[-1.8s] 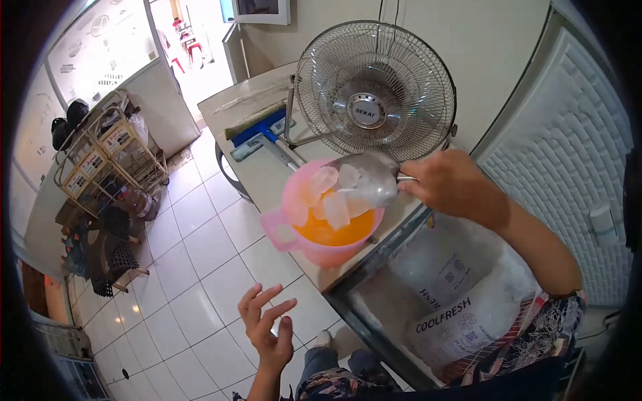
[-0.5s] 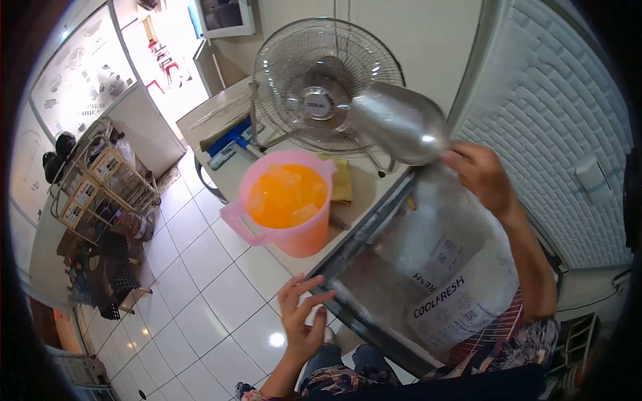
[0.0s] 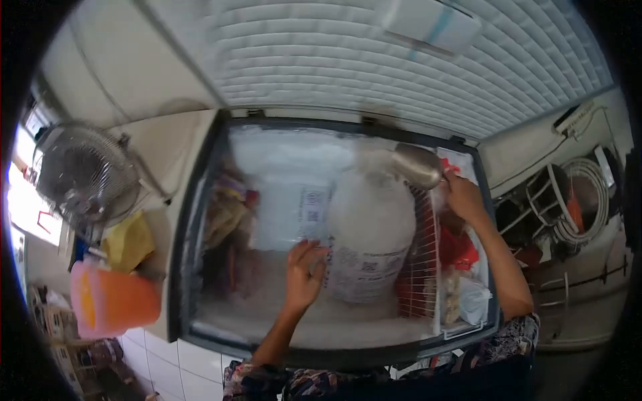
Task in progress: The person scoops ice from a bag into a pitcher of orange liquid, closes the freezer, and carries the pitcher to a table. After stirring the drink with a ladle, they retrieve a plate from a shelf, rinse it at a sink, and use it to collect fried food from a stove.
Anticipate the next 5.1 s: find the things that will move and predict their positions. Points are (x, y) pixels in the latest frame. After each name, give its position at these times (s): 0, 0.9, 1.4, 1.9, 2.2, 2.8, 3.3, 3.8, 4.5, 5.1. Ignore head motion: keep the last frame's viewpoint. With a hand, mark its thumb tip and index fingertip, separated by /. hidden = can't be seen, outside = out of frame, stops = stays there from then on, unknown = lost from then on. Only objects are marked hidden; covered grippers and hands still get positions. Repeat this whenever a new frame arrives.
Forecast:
metal ice scoop: (418, 166) (390, 172) (382, 186) (379, 195) (379, 200) (385, 203) (392, 193) (401, 175) (123, 250) (61, 284)
scoopful of ice cubes: hidden hidden hidden hidden hidden (379, 207) (385, 195) (393, 177) (130, 243) (77, 302)
left hand: (320, 260)/(325, 247) (342, 174)/(341, 176) (340, 175)/(342, 183) (343, 177)/(346, 182) (343, 177)/(346, 182) (337, 179)/(341, 184) (340, 179)/(342, 184) (333, 181)/(323, 175) (196, 338)/(184, 317) (108, 385)/(105, 373)
right hand: (445, 181)/(448, 176) (401, 178)/(402, 175) (396, 186)/(397, 184) (395, 198)/(395, 196) (393, 204)/(392, 205) (406, 204)/(405, 210) (414, 196)/(413, 202) (429, 180)/(438, 188) (132, 237)/(157, 243) (65, 279)/(64, 267)

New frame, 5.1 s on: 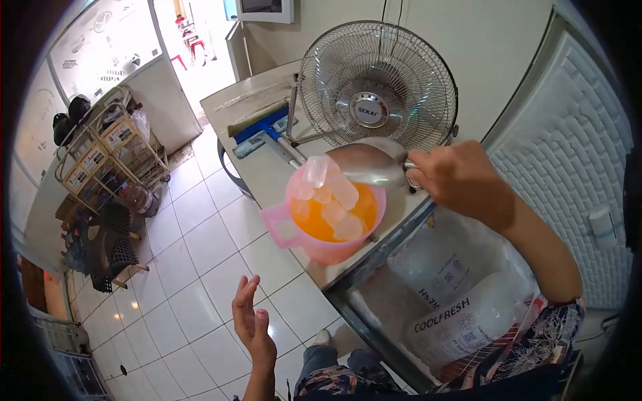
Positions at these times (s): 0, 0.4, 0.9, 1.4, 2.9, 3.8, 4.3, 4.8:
metal ice scoop: (365, 165) (347, 173) (357, 173) (344, 163) hidden hidden hidden hidden
white chest freezer lid: (562, 170) (562, 170) (562, 170) (562, 170) (562, 170) (573, 181) (577, 238) (557, 239)
scoopful of ice cubes: (329, 192) (335, 216) (335, 216) (335, 216) hidden hidden hidden hidden
left hand: (262, 305)/(256, 281) (258, 297)/(253, 273) (245, 261)/(241, 238) (292, 202)/(299, 185) unknown
right hand: (415, 182)/(427, 174) (411, 181)/(400, 161) (410, 198)/(408, 171) (402, 180)/(402, 154) unknown

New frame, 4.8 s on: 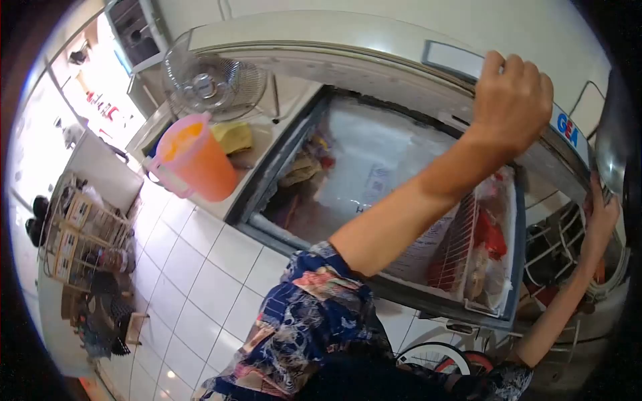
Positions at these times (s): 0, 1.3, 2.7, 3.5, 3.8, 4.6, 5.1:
metal ice scoop: (612, 140) (481, 307) (234, 91) (264, 113) (342, 286) hidden hidden
pink plastic pitcher: (195, 158) (195, 158) (196, 151) (202, 169) (231, 240) hidden hidden
white chest freezer lid: (401, 70) (396, 196) (395, 187) (395, 187) (395, 187) (395, 187) hidden
scoopful of ice cubes: hidden hidden (196, 153) (196, 174) (220, 245) hidden hidden
left hand: (534, 92)/(530, 87) (391, 301)/(395, 294) (155, 162)/(164, 175) (145, 170)/(159, 176) (165, 191)/(176, 193) unknown
right hand: (594, 173)/(593, 177) (450, 315)/(455, 313) (224, 115)/(226, 115) (234, 143)/(234, 143) (272, 279)/(281, 267) unknown

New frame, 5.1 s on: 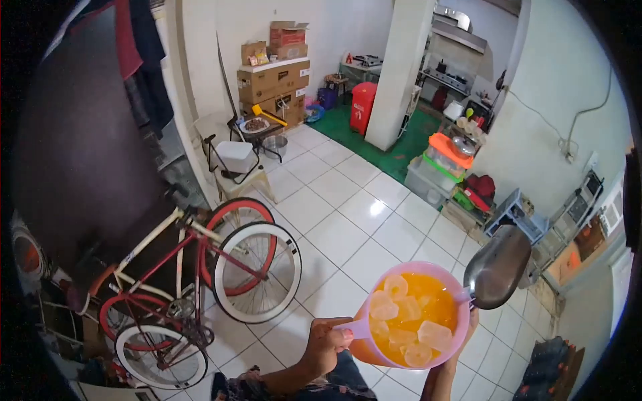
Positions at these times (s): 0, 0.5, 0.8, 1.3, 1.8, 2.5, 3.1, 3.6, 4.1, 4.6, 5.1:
metal ice scoop: (497, 268) (424, 103) (385, 70) (319, 53) (277, 46) hidden hidden hidden hidden hidden hidden
pink plastic pitcher: (413, 317) (384, 114) (358, 79) (309, 53) (280, 49) (264, 52) (257, 76) (257, 77) (258, 88) (253, 96) (250, 97)
yellow long-handled ladle: (263, 112) (263, 112) (263, 112) (263, 112) (263, 112) (263, 112) (260, 116) (265, 69) (263, 74) (257, 82) (255, 83)
scoopful of ice cubes: (409, 323) (384, 122) (358, 84) (309, 56) (279, 54) (264, 59) (259, 83) (258, 81) (258, 88) (254, 97) (251, 99)
left hand: (346, 327)/(347, 340) (354, 118)/(358, 124) (337, 80)/(339, 87) (297, 57)/(299, 60) (277, 51)/(278, 54) (271, 48)/(270, 51) (267, 69)/(265, 72) (261, 81)/(261, 83) (263, 89)/(263, 92) (257, 98)/(258, 102) (253, 101)/(255, 106)
right hand: (463, 298)/(458, 293) (410, 118)/(409, 119) (377, 80)/(376, 83) (323, 58)/(324, 60) (279, 48)/(280, 47) (270, 62)/(269, 62) (263, 120)/(264, 121) (261, 77)/(258, 78) (260, 83)/(256, 84) (255, 90)/(252, 91) (252, 92)/(250, 92)

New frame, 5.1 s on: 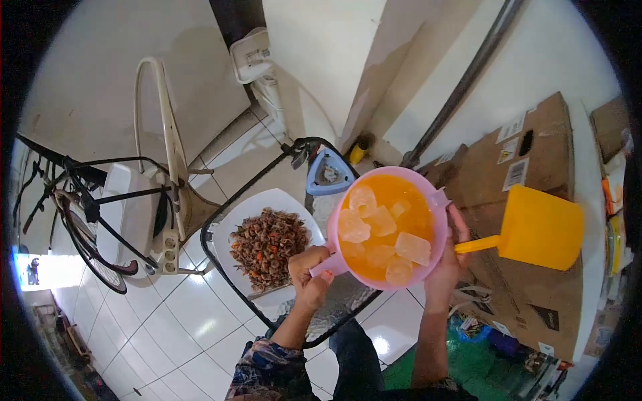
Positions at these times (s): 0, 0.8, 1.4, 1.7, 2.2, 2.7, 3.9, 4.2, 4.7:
yellow long-handled ladle: (507, 239) (442, 242) (422, 232) (414, 246) (423, 248) (419, 244) (412, 247) (437, 224) (406, 231)
left hand: (329, 264)/(323, 268) (324, 263)/(327, 252) (324, 262)/(325, 247) (325, 261)/(326, 250) (325, 262)/(326, 249) (325, 261)/(324, 247) (279, 345)/(272, 329) (342, 376)/(330, 350) (325, 371)/(313, 347)
right hand: (451, 227)/(453, 209) (448, 311)/(459, 280) (435, 301)/(443, 271) (424, 313)/(432, 285) (426, 311)/(432, 285) (426, 306)/(435, 279) (337, 288)/(384, 266) (388, 301)/(420, 268) (431, 293)/(440, 264)

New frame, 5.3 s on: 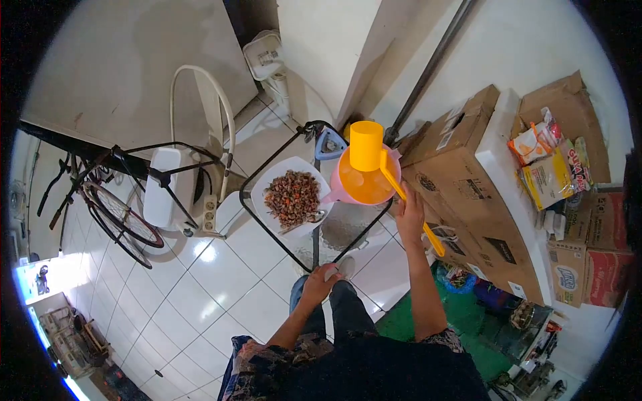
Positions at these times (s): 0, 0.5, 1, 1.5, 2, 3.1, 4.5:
yellow long-handled ladle: (379, 165) (384, 160) (383, 157) (375, 168) (419, 220) (364, 217) (365, 218)
left hand: (339, 273)/(332, 263) (335, 269)/(329, 260) (333, 267)/(327, 260) (335, 265)/(329, 259) (346, 283)/(345, 268) (278, 231)/(275, 230) (261, 231)/(259, 233)
right hand: (402, 198)/(406, 180) (400, 198)/(404, 183) (395, 190)/(396, 184) (393, 197)/(393, 188) (401, 250)/(404, 244) (354, 222)/(357, 219) (327, 255)/(331, 251)

